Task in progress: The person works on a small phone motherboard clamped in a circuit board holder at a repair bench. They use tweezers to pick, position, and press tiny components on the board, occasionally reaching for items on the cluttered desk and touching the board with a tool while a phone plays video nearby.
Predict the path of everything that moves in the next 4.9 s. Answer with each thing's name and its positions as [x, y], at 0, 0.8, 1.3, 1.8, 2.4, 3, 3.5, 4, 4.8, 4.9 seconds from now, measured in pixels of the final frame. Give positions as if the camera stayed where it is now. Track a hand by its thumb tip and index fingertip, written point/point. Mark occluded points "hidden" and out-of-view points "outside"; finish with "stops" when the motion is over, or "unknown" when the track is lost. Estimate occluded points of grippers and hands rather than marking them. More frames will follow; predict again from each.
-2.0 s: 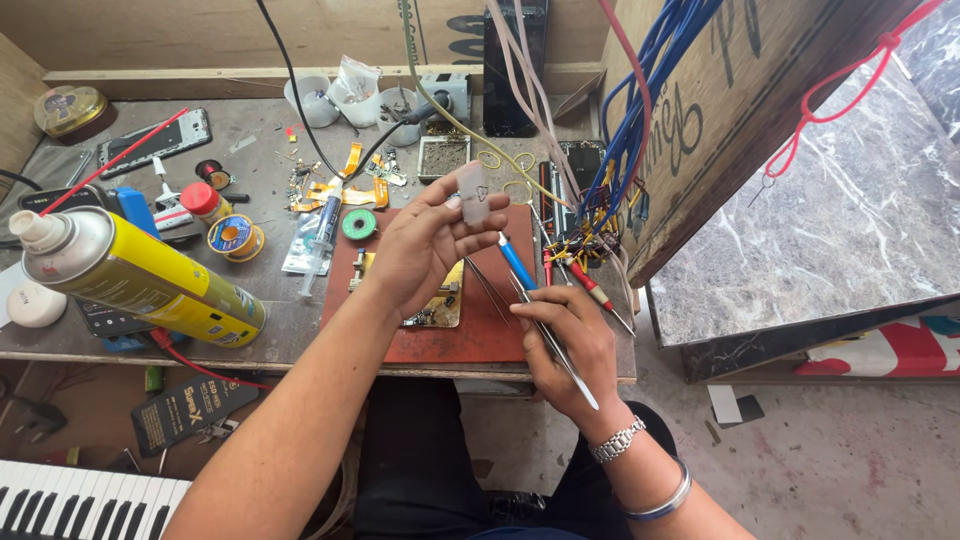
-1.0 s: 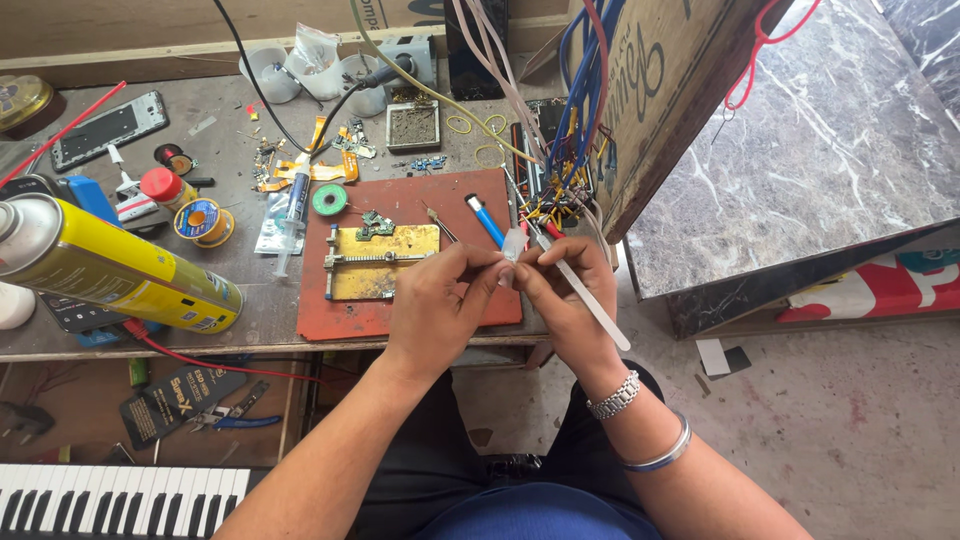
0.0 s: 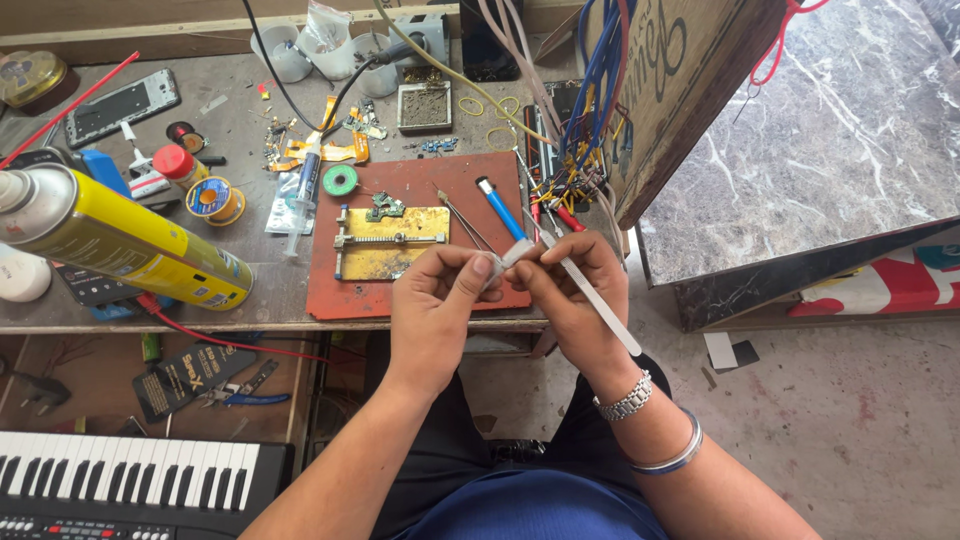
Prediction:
long silver tweezers: [590, 293] [603, 275] [607, 275] [610, 283] [615, 273] [611, 281] [609, 283] [606, 283] [602, 277] [600, 275]
left hand: [479, 261]/[486, 264] [371, 327]/[352, 353] [136, 271]/[92, 250] [104, 285]/[56, 264] [142, 311]/[105, 307] [131, 270]/[84, 261] [136, 234]/[60, 217] [155, 273]/[61, 264] [358, 301]/[348, 290] [386, 296]/[376, 279]
right hand: [525, 273]/[547, 259] [550, 250]/[571, 242] [557, 250]/[576, 244] [559, 257]/[576, 251] [565, 247]/[594, 241] [563, 253]/[584, 248] [559, 255]/[581, 250] [558, 254]/[580, 248] [555, 252]/[575, 245] [555, 250]/[576, 241]

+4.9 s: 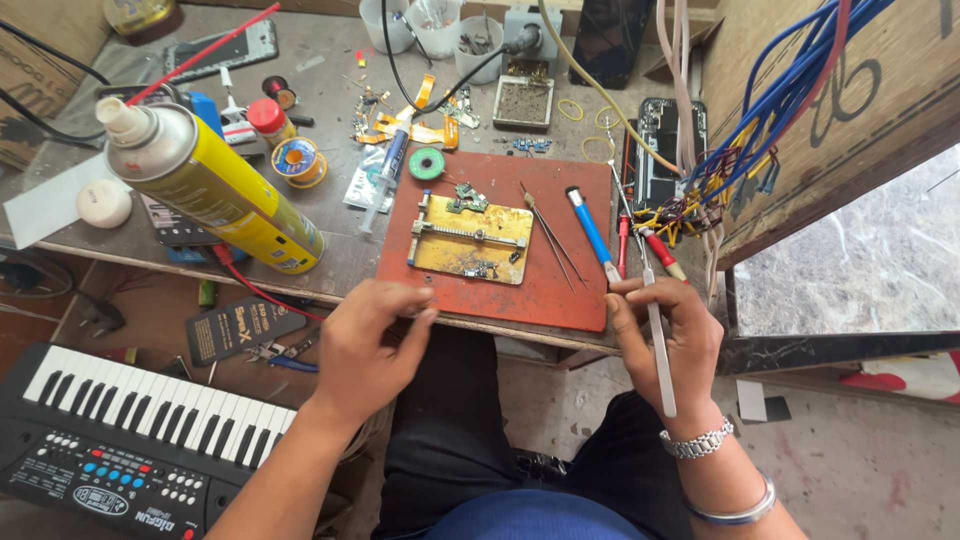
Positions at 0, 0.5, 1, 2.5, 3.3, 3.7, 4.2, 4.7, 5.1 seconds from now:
long silver tweezers: [658, 337] [657, 338] [653, 344] [603, 365] [571, 379] [564, 381] [555, 374] [542, 368] [547, 349]
left hand: [429, 311]/[423, 294] [476, 285]/[474, 249] [478, 284]/[476, 269] [498, 325]/[507, 311] [496, 337]/[483, 331] [488, 333]/[479, 329] [487, 334]/[476, 329] [474, 325]/[464, 318] [500, 345]/[486, 323]
right hand: [614, 299]/[639, 295] [617, 302]/[641, 291] [630, 319]/[662, 296] [585, 369]/[585, 344] [543, 381]/[542, 359] [537, 383]/[543, 365] [536, 375]/[549, 363] [543, 382]/[547, 358] [530, 352]/[520, 330]

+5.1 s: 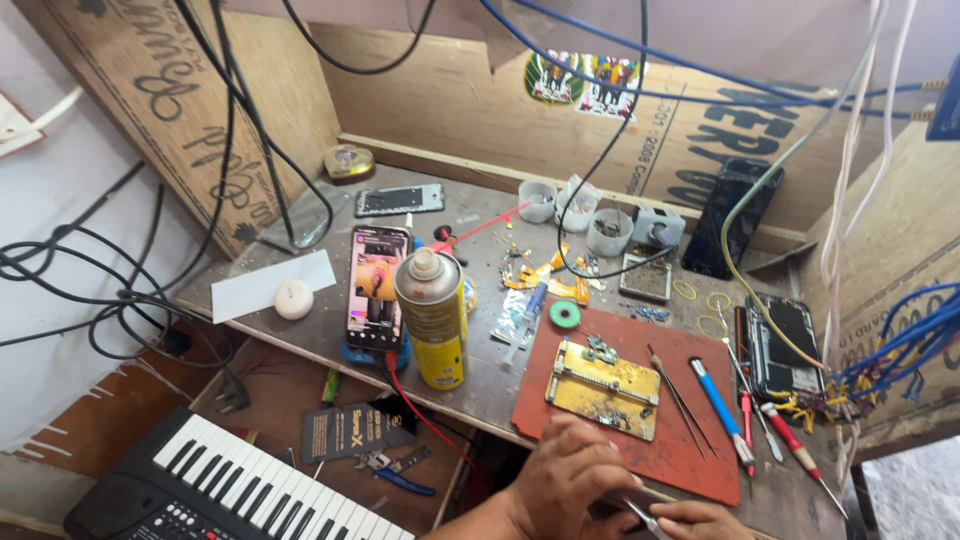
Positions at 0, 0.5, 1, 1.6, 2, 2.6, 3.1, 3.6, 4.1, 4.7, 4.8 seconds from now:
long silver tweezers: [651, 523] [649, 515] [673, 538] outside outside outside outside outside outside outside outside
small dark circuit board: [516, 252] [516, 252] [516, 252] [516, 252] [516, 252] [516, 252] [516, 252] [523, 255] [530, 257] [578, 381] [581, 394]
left hand: [631, 511]/[624, 484] [622, 496]/[618, 489] [606, 480]/[603, 474] [629, 491]/[608, 471] [630, 492]/[612, 472] [617, 475]/[608, 467] [571, 361]/[565, 341] [513, 254]/[510, 230] [553, 257]/[532, 224] [590, 385]/[565, 345] [592, 399]/[567, 359]
right hand: [633, 523]/[620, 494] [632, 500]/[633, 484] [660, 537]/[676, 520] [793, 521]/[804, 523] [825, 498]/[803, 449] [793, 466]/[780, 456] [806, 471]/[775, 450] [801, 465]/[767, 449] [792, 466]/[760, 449] [790, 482]/[775, 461] [780, 481]/[766, 469]

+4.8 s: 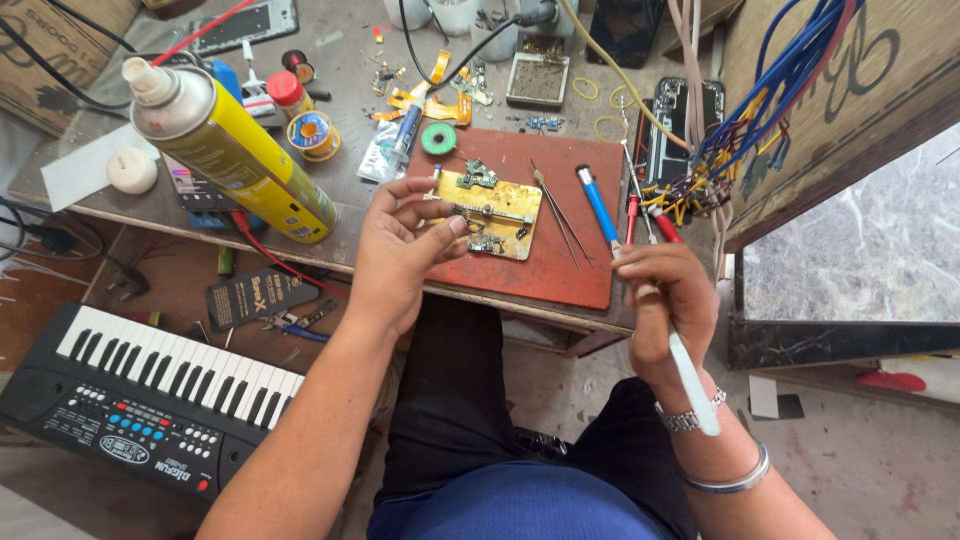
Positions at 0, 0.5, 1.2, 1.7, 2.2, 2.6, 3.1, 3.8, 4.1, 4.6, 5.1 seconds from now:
long silver tweezers: [678, 353] [599, 352] [603, 348] [603, 351] [601, 353] stops
small dark circuit board: [461, 219] [476, 261] [484, 267] [489, 272] [492, 272] [493, 270] stops
left hand: [458, 222]/[433, 183] [471, 263]/[463, 243] [467, 271]/[470, 259] [485, 285]/[464, 256] [472, 281]/[461, 249] [472, 276]/[455, 246] [467, 270]/[442, 268] [473, 269]/[443, 275] stops
right hand: [647, 274]/[632, 264] [565, 278]/[565, 266] [572, 273]/[576, 266] stops

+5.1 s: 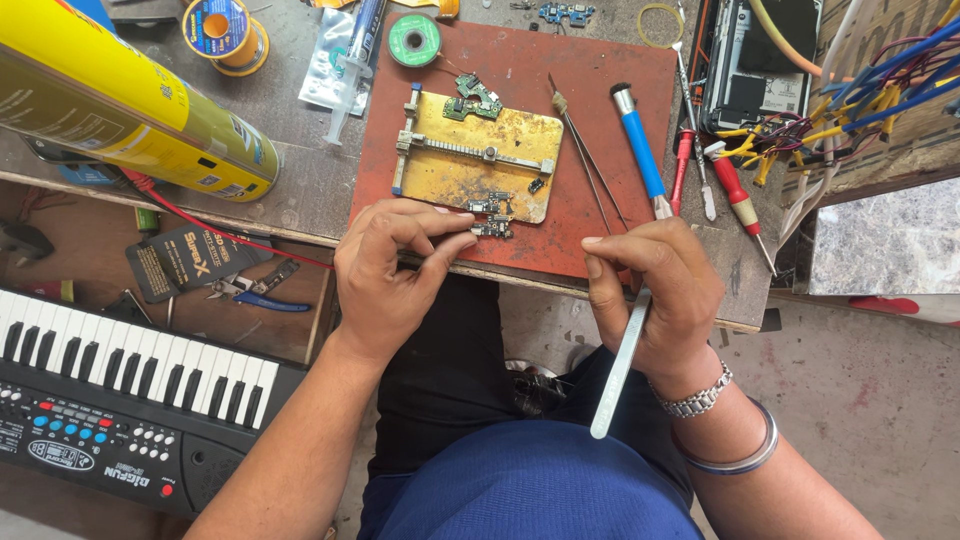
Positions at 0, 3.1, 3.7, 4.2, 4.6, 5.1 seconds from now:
long silver tweezers: [626, 351] [624, 355] [623, 357] [621, 348] [620, 339] [617, 330]
left hand: [469, 233]/[428, 243] [456, 233]/[436, 224] [459, 233]/[439, 224] [454, 231]/[434, 215] [392, 244]/[373, 240] [81, 144]/[27, 114]

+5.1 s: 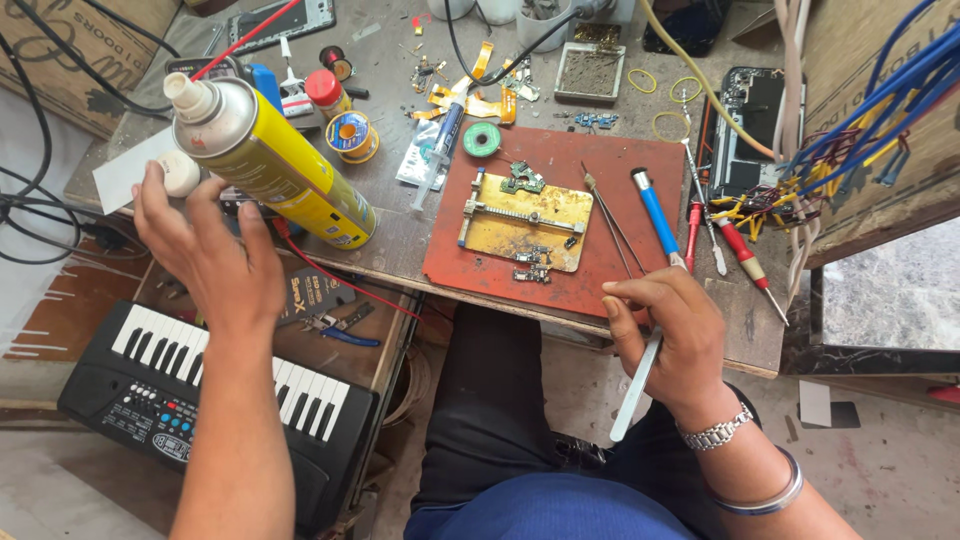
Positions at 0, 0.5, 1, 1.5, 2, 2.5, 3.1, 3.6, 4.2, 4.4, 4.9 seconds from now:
long silver tweezers: [643, 364] [643, 365] [643, 365] [642, 366] [706, 421] [684, 461] [653, 458] [665, 458] [687, 453] stops
left hand: [251, 208]/[223, 188] [230, 191]/[194, 164] [253, 195]/[218, 173] [222, 218]/[194, 191] [438, 361]/[438, 353] [600, 399]/[598, 378] [573, 388]/[560, 368] [559, 382]/[542, 353] [581, 394]/[574, 379] [583, 404]/[571, 380] [585, 412]/[575, 388]
right hand: [611, 296]/[616, 288] [610, 297]/[615, 287] [609, 297]/[613, 289] [610, 298]/[615, 288] [659, 346]/[646, 308] [612, 422]/[633, 406] [595, 435]/[605, 409] [612, 440]/[621, 427] [623, 431]/[620, 417] [633, 420]/[623, 407] [608, 436]/[614, 416]

